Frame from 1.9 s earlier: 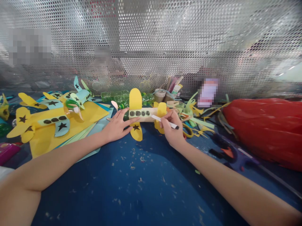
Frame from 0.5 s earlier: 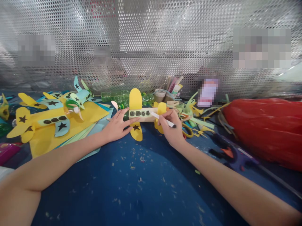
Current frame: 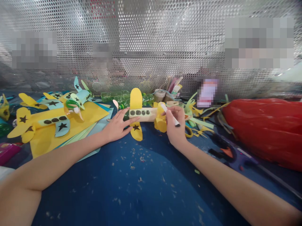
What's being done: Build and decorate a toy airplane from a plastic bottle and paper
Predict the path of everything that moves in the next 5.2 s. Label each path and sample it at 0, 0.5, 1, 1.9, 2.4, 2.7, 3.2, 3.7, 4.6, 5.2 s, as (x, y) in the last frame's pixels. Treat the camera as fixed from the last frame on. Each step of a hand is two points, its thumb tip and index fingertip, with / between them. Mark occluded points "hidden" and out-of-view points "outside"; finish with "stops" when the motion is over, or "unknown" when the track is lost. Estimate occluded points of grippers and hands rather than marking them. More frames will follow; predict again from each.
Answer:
bottle airplane with cream body and yellow wings: (142, 114) (142, 113) (138, 115) (135, 116) (133, 116) (132, 116) (128, 118) (138, 106) (140, 116) (137, 117)
white marker with black tip: (171, 116) (172, 116) (168, 117) (164, 118) (164, 118) (165, 117) (170, 117) (178, 116) (161, 123) (164, 129)
left hand: (132, 126)/(140, 118) (131, 124)/(136, 114) (131, 124)/(134, 117) (129, 122)/(131, 116) (148, 113)/(152, 105) (147, 115)/(156, 105) (143, 114)/(156, 104) (130, 99)/(121, 92) (133, 127)/(140, 124) (149, 151)/(149, 136)
right hand: (167, 111)/(168, 112) (164, 113)/(168, 108) (162, 113)/(164, 111) (157, 118)/(159, 112) (158, 117)/(160, 112) (159, 116)/(161, 112) (165, 112)/(166, 109) (174, 110)/(175, 107) (153, 121)/(152, 121) (157, 119)/(155, 130)

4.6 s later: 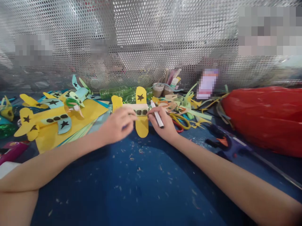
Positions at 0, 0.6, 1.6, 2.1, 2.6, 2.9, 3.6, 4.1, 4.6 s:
white marker with black tip: (158, 117) (161, 122) (160, 121) (156, 123) (154, 124) (156, 124) (161, 123) (159, 126) (158, 127)
left hand: (131, 122)/(138, 118) (147, 143)/(147, 129) (146, 142)/(146, 133) (146, 142)/(147, 135) stops
right hand: (150, 115)/(150, 115) (154, 113)/(153, 124) (153, 118)/(156, 119) (148, 120)/(155, 122) (146, 122)/(153, 123) (148, 122)/(154, 123) (154, 121)/(160, 122) (151, 123)/(158, 124) (151, 125)/(157, 126)

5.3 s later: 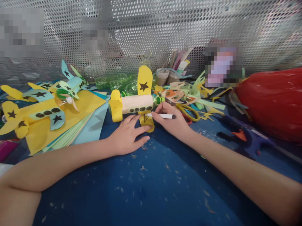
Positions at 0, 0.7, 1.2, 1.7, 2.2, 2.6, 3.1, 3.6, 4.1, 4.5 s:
white marker with black tip: (160, 116) (160, 116) (167, 116) (168, 116) (160, 117) (160, 115) (166, 112) (163, 112) (161, 113) (161, 113)
right hand: (151, 113)/(158, 115) (152, 113)/(159, 115) (158, 113)/(166, 115) (159, 113)/(167, 115) (151, 115)/(159, 116) (151, 112)/(158, 114) (159, 105)/(161, 112) (153, 108)/(161, 112) (152, 110)/(158, 113) (152, 111)/(158, 114)

